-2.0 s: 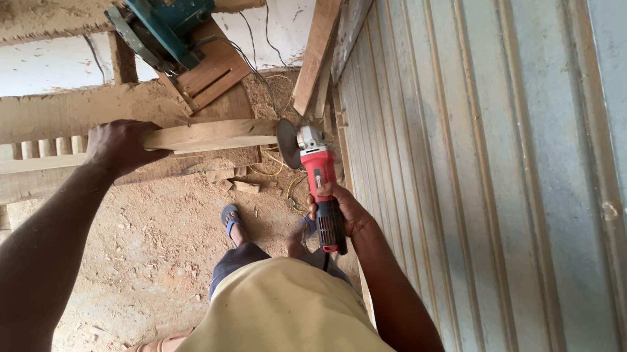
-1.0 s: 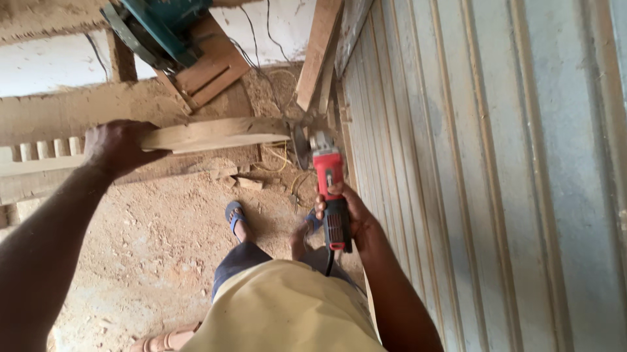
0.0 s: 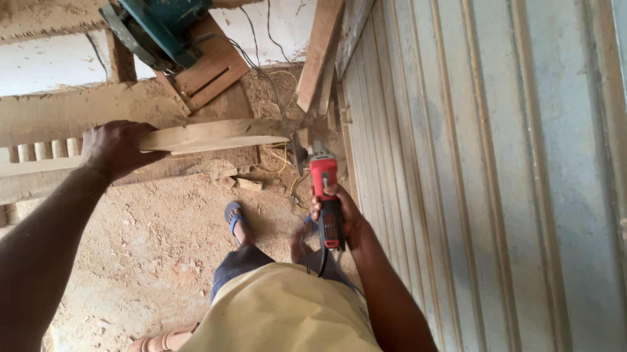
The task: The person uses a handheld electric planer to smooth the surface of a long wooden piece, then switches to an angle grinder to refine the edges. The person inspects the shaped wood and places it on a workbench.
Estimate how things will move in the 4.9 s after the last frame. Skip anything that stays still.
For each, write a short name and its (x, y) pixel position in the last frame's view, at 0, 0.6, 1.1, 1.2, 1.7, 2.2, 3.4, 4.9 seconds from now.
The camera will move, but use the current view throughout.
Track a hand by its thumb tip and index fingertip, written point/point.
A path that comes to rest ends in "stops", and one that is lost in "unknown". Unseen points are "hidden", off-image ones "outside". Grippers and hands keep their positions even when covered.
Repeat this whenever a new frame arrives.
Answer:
red and black angle grinder: (324, 182) (326, 185) (328, 189) (329, 184) (329, 179) (244, 161) (342, 189) (354, 174)
long curved wooden piece with notches: (61, 155) (62, 156) (64, 155) (65, 154) (74, 141) (74, 133) (73, 159) (94, 196)
left hand: (168, 155)/(156, 132) (169, 154)/(159, 134) (176, 150)/(166, 133) (175, 153)/(163, 135) (180, 145)/(173, 120) (181, 138)/(178, 110) (174, 154)/(171, 136) (179, 190)/(180, 171)
right hand: (325, 189)/(312, 190) (327, 193)/(314, 194) (330, 200)/(315, 200) (332, 195)/(316, 193) (316, 203)/(320, 191) (239, 190)/(255, 160) (329, 209)/(323, 209) (351, 190)/(348, 194)

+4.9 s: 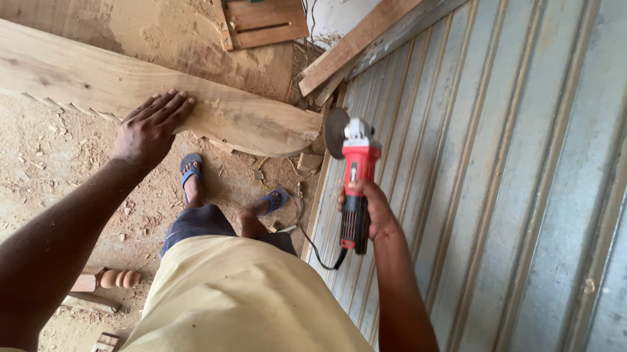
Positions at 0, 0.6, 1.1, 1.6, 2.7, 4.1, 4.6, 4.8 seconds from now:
red and black angle grinder: (359, 171) (323, 221) (325, 208) (299, 148) (349, 175) (345, 78) outside outside
long curved wooden piece with notches: (83, 83) (82, 75) (74, 50) (72, 27) (113, 33) (118, 33) stops
left hand: (179, 118)/(192, 99) (175, 113)/(194, 95) (176, 83)/(200, 74) (180, 77)/(195, 57) (210, 90)/(216, 84) (309, 170)/(327, 179) (159, 106)/(162, 112) (100, 90)/(107, 93)
right hand: (352, 184)/(345, 187) (313, 240)/(314, 230) (314, 223)/(311, 220) (284, 170)/(290, 160) (349, 187)/(340, 182) (356, 130)/(333, 107) (403, 11)/outside outside

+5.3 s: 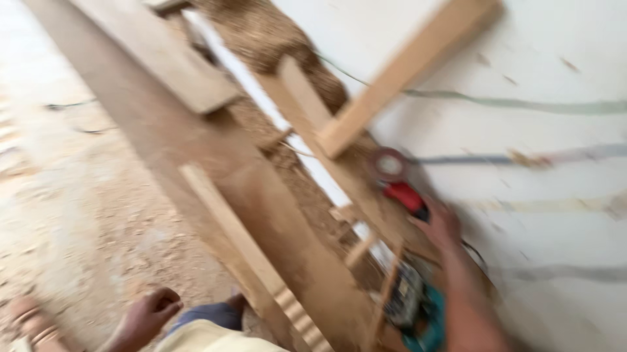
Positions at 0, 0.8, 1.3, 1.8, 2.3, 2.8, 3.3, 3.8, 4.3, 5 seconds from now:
long curved wooden piece with notches: (292, 315) (305, 311) outside outside outside outside outside outside outside outside
left hand: (180, 305)/(177, 303) outside outside outside outside outside outside outside outside outside
right hand: (406, 217)/(423, 190) (330, 335)/(345, 319) outside outside outside outside outside outside outside outside

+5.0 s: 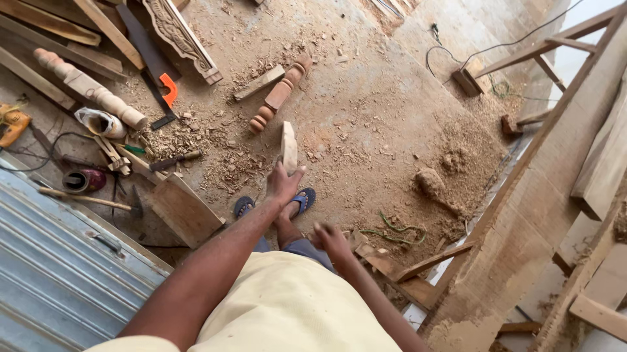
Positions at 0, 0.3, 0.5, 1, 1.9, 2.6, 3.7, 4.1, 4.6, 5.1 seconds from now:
long curved wooden piece with notches: (289, 150) (295, 150) (296, 142) (300, 148) (295, 122) (281, 130) (293, 124) (274, 123) (275, 62) (308, 31)
left hand: (305, 165)/(287, 160) (309, 156)/(309, 153) (311, 145)/(311, 147) (306, 162)/(301, 162) (308, 135)/(302, 128) (275, 143)/(280, 138) (273, 142)/(273, 157) (252, 115)/(289, 124) (265, 25)/(299, 47) outside/(324, 13)
right hand: (315, 225)/(317, 220) (302, 178)/(309, 168) (305, 165)/(309, 158) (300, 178)/(302, 171) (298, 145)/(292, 152) (273, 159)/(282, 157) (296, 141)/(316, 146) (278, 126)/(307, 113) (216, 172)/(290, 99) (278, 44)/outside

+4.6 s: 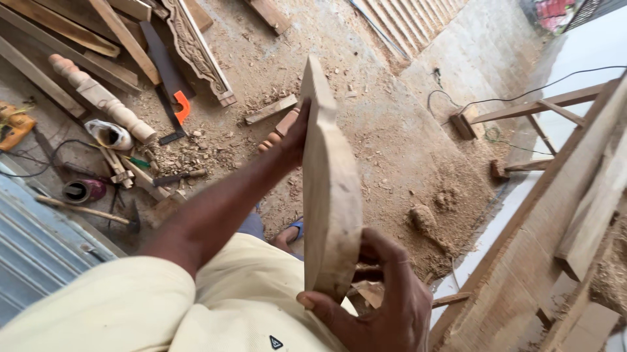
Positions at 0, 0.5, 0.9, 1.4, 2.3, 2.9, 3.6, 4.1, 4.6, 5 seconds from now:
long curved wooden piece with notches: (323, 147) (359, 128) (360, 144) (340, 165) (434, 270) (483, 346) outside outside outside outside
left hand: (305, 94)/(330, 109) (327, 73)/(358, 85) (320, 93)/(355, 107) (303, 128)/(326, 136) (438, 219)/(423, 213) (511, 338)/(459, 328) outside (453, 322)/(459, 327) (438, 326)/(441, 340) (420, 311)/(434, 334)
right hand: (299, 294)/(362, 226) (384, 221)/(454, 172) (357, 232)/(449, 179) (386, 329)/(430, 312) outside outside outside outside outside outside

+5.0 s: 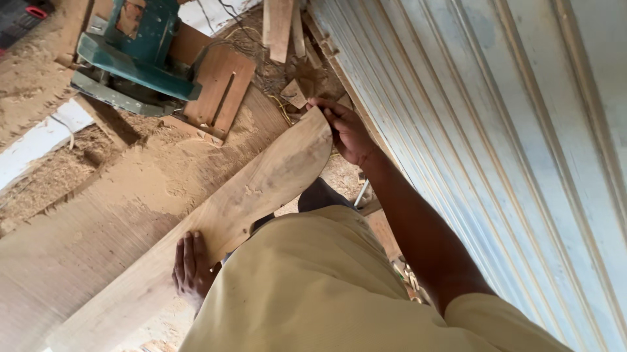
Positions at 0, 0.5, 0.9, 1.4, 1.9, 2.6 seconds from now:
red and black angle grinder: (15, 20) (15, 20) (15, 20) (15, 20) (15, 20) outside
long curved wooden piece with notches: (191, 244) (195, 240) (191, 231) (178, 238) (149, 235) (139, 238)
left hand: (204, 249)/(186, 228) (199, 237)/(176, 216) (201, 238)/(173, 215) (183, 260)/(177, 217) (160, 240)/(166, 200) (129, 272)/(89, 259)
right hand: (327, 108)/(314, 100) (357, 133)/(349, 133) (340, 169)/(337, 172) (352, 132)/(351, 134) (334, 167)/(335, 166) outside

